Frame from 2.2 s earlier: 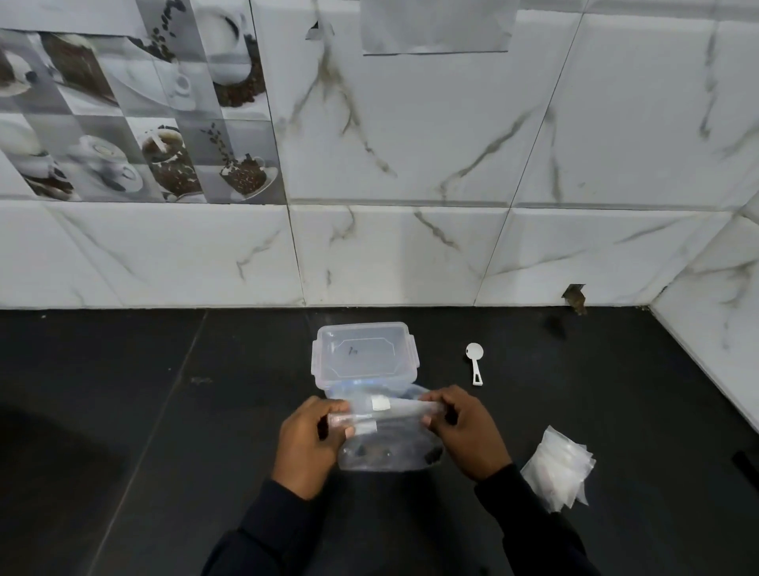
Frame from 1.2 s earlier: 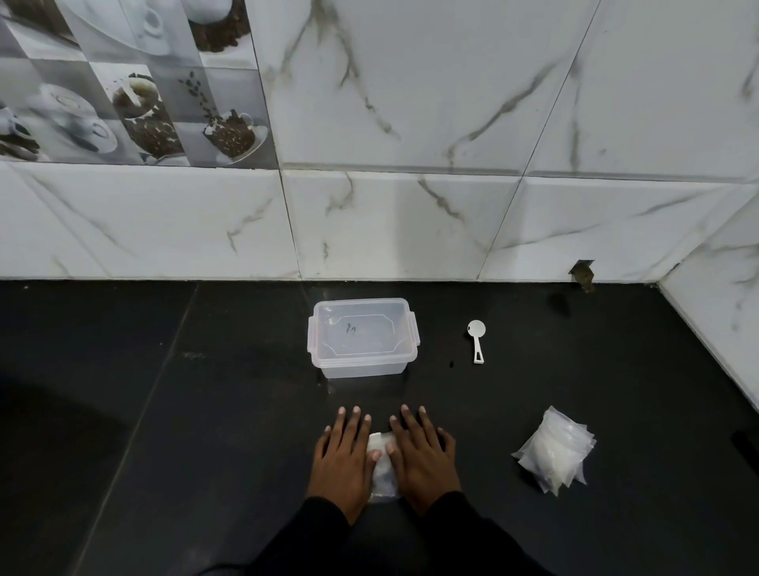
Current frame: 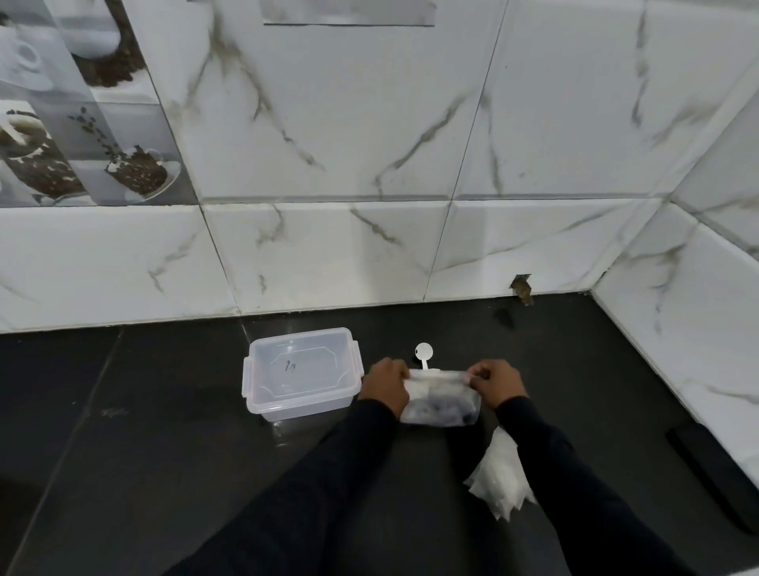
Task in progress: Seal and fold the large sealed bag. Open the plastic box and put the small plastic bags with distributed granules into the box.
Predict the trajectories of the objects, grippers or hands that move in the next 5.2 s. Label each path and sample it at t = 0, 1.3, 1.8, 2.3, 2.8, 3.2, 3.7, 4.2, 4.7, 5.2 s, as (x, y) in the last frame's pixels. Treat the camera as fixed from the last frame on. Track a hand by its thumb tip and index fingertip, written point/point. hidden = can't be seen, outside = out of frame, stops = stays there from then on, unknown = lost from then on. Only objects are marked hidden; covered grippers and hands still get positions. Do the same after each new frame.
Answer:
large clear zip bag: (440, 398) (450, 384) stops
clear plastic box lid: (302, 368) (304, 369) (312, 388) (313, 392) (317, 403) (328, 498) (327, 481) stops
clear plastic box with red latches: (304, 379) (305, 382) (312, 402) (313, 408) (310, 398) stops
left hand: (394, 385)/(406, 381) (242, 395)/(246, 392) (250, 409)/(254, 405) (258, 402)/(256, 413) (256, 444)/(235, 434) (243, 517)/(256, 510) (253, 508)/(263, 494) (275, 498)/(274, 503) (449, 498)/(446, 470) (480, 476)/(478, 471)
right hand: (470, 382)/(467, 383) (359, 368)/(364, 371) (369, 397)/(371, 391) (368, 402)/(373, 393) (377, 415)/(387, 394) (400, 481)/(384, 479) (388, 478)/(374, 444) (401, 467)/(405, 457) (494, 489)/(512, 461) (513, 490)/(511, 471)

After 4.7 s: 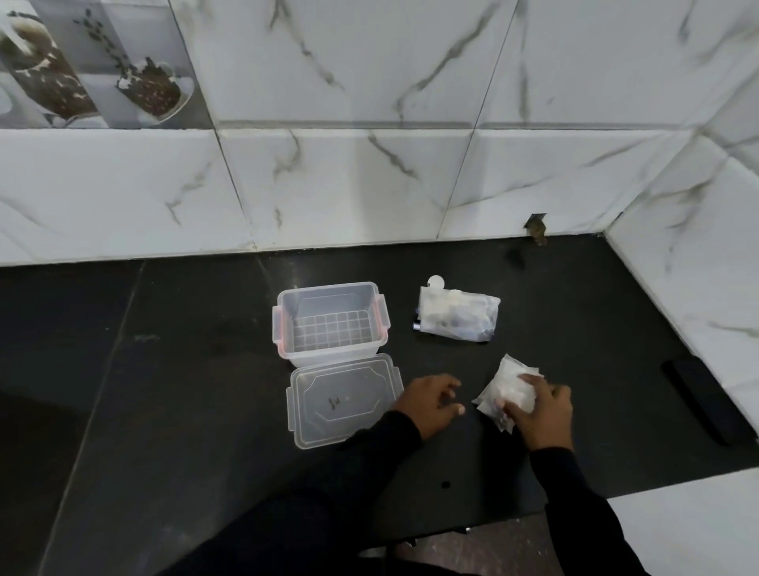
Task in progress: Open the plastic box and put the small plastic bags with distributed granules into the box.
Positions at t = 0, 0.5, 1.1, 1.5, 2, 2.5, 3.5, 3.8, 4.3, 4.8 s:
small plastic bag of granules: (510, 391) (517, 387) (474, 361) (344, 271) (317, 323) (319, 325) (323, 328) (323, 328) (323, 328) hidden
small plastic bag of granules: hidden hidden (473, 364) (355, 277) (355, 320) (357, 320) (362, 319) (362, 319) (362, 319) hidden
small plastic bag of granules: hidden hidden (529, 385) (529, 385) (529, 385) (529, 385) (566, 391) (561, 384) (494, 322) (307, 315)
small plastic bag of granules: hidden hidden hidden hidden hidden hidden (517, 397) (515, 387) (484, 359) (345, 317)
left hand: (462, 410)/(459, 389) (489, 395)/(487, 391) (459, 350)/(457, 355) (333, 266)/(333, 276) (301, 319)/(308, 322) (328, 302)/(328, 278) (506, 393)/(500, 388) (493, 382)/(490, 370) (423, 320)/(416, 333) (301, 311)/(301, 315)
right hand: (501, 407)/(518, 384) (519, 406)/(518, 390) (492, 351)/(482, 345) (372, 262)/(362, 263) (368, 316)/(363, 309) (363, 298)/(358, 288) (531, 391)/(529, 407) (512, 385)/(515, 406) (487, 363)/(493, 375) (350, 308)/(351, 304)

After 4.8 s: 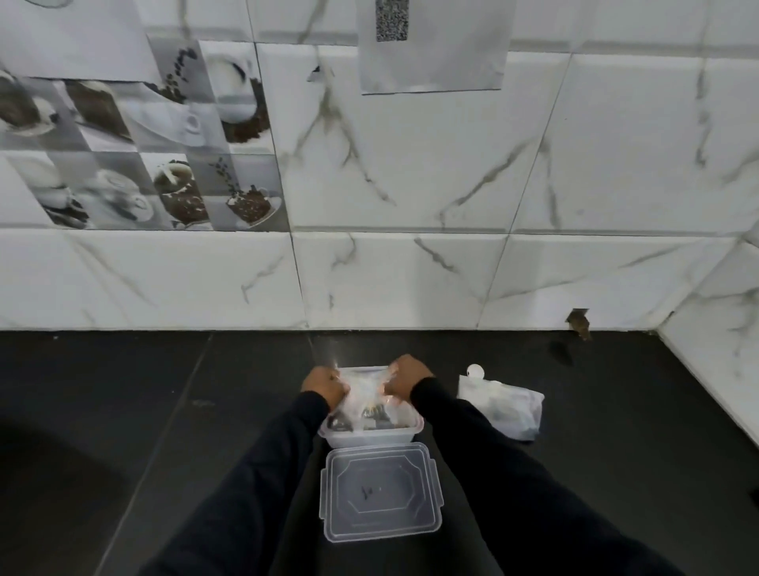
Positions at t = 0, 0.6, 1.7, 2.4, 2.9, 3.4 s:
clear plastic box lid: (381, 492) (381, 492) (376, 392) (364, 394) stops
left hand: (342, 391)/(342, 395) (357, 385)/(349, 370) (329, 417)/(322, 401) (321, 410)/(314, 406) (333, 411)/(325, 412) (330, 395)/(313, 397)
right hand: (389, 392)/(389, 388) (389, 384)/(396, 363) (423, 402)/(434, 403) (411, 397)/(416, 391) (414, 408)/(417, 405) (419, 399)/(420, 395)

